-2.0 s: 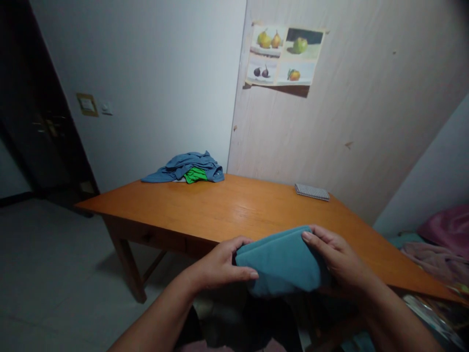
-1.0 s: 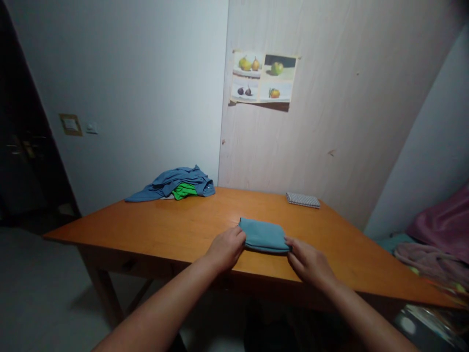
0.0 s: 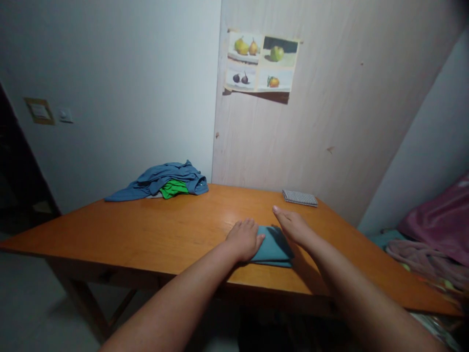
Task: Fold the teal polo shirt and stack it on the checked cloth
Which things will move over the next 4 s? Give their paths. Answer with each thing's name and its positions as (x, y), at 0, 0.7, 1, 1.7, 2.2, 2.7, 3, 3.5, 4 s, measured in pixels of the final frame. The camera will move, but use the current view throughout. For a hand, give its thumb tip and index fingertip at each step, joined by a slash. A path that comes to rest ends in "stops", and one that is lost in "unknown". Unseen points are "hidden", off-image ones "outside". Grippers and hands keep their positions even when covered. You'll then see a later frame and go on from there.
left hand: (265, 238)/(258, 227) (263, 239)/(253, 226) (263, 238)/(252, 225) (271, 265)/(261, 240) (231, 225)/(236, 223) (233, 232)/(239, 225) (233, 237)/(237, 231) (237, 240)/(237, 232) (239, 236)/(241, 230)
right hand: (273, 209)/(269, 220) (264, 235)/(271, 227) unknown

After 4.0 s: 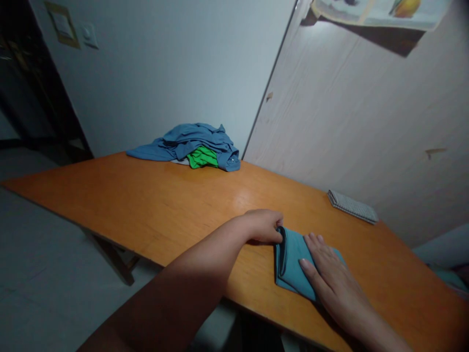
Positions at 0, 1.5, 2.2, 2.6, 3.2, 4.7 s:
left hand: (279, 241)/(280, 232) (277, 238)/(281, 235) (277, 235)/(279, 233) (273, 226)/(276, 227) (286, 222)/(287, 227) (313, 266)/(292, 233)

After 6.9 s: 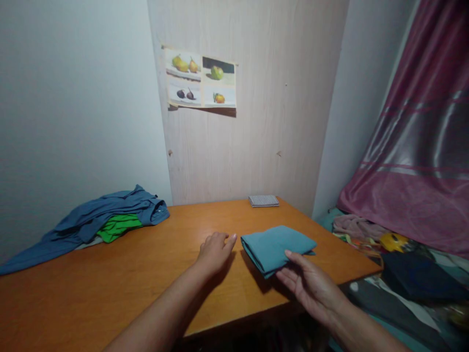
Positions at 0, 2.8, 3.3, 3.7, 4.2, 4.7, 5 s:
folded teal polo shirt: (277, 247) (263, 195) stops
left hand: (234, 236)/(230, 240) (234, 249)/(227, 241) stops
right hand: (284, 253)/(286, 250) (265, 195)/(263, 196) (269, 196)/(268, 199) unknown

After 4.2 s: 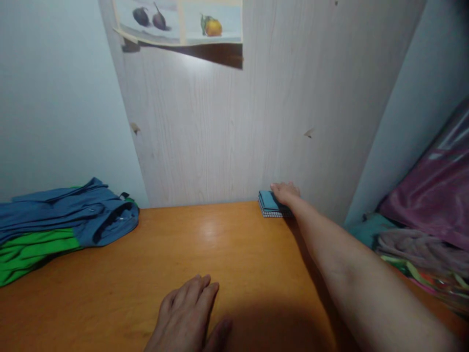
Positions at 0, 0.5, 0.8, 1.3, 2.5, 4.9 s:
left hand: (223, 322)/(217, 290) (221, 323)/(218, 292) (223, 323)/(219, 292) (222, 322)/(219, 290) (222, 313)/(220, 288) (124, 250)/(116, 238)
right hand: (271, 185)/(273, 186) (267, 195)/(272, 194) (263, 192)/(267, 190) (257, 199)/(261, 195) (228, 235)/(227, 244) unknown

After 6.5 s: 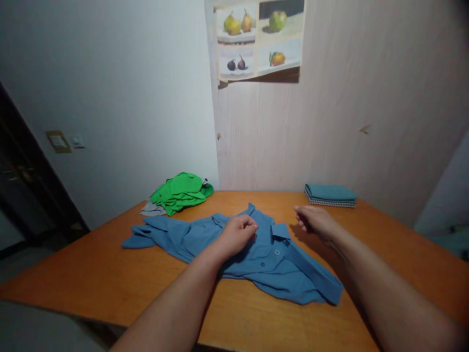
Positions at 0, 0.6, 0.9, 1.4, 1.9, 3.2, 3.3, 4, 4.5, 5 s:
blue buttoned polo shirt: (231, 249) (227, 244) (224, 241) (220, 239) (220, 240) (222, 242) (223, 242) (226, 241) (225, 243) (224, 246)
left hand: (257, 227)/(257, 232) (276, 245)/(271, 243) (265, 236)/(262, 239) (266, 238)/(260, 233) (265, 236)/(258, 235) (267, 234)/(263, 236) (267, 231)/(263, 233) (271, 237)/(270, 232) (274, 244)/(268, 240) (269, 238)/(264, 237)
right hand: (293, 209)/(297, 220) (281, 238)/(280, 236) (279, 239)/(276, 233) (269, 235)/(270, 234) (267, 236)/(270, 236) (266, 235)/(273, 237) (268, 232)/(274, 234) (288, 222)/(284, 216) (285, 223)/(283, 219) (280, 220)/(278, 217)

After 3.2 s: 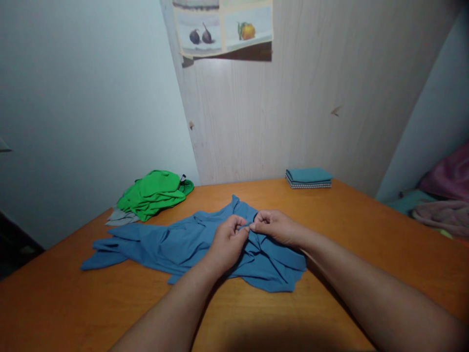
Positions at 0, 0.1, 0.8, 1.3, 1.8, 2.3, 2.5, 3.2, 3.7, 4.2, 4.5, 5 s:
left hand: (252, 228)/(248, 230) (251, 225)/(248, 227) (256, 231)/(255, 225) (260, 238)/(253, 234) (254, 232)/(249, 231) (253, 233)/(244, 230) (253, 234)/(245, 230) (251, 232)/(247, 231) stops
right hand: (251, 229)/(258, 229) (253, 225)/(260, 226) (272, 212)/(267, 206) (269, 213)/(267, 209) (264, 212)/(262, 208) (255, 227)/(257, 229) (256, 228)/(251, 223) (252, 229)/(259, 232) (250, 233)/(258, 235) (253, 230)/(260, 235) (254, 233)/(258, 237) (253, 234)/(249, 227)

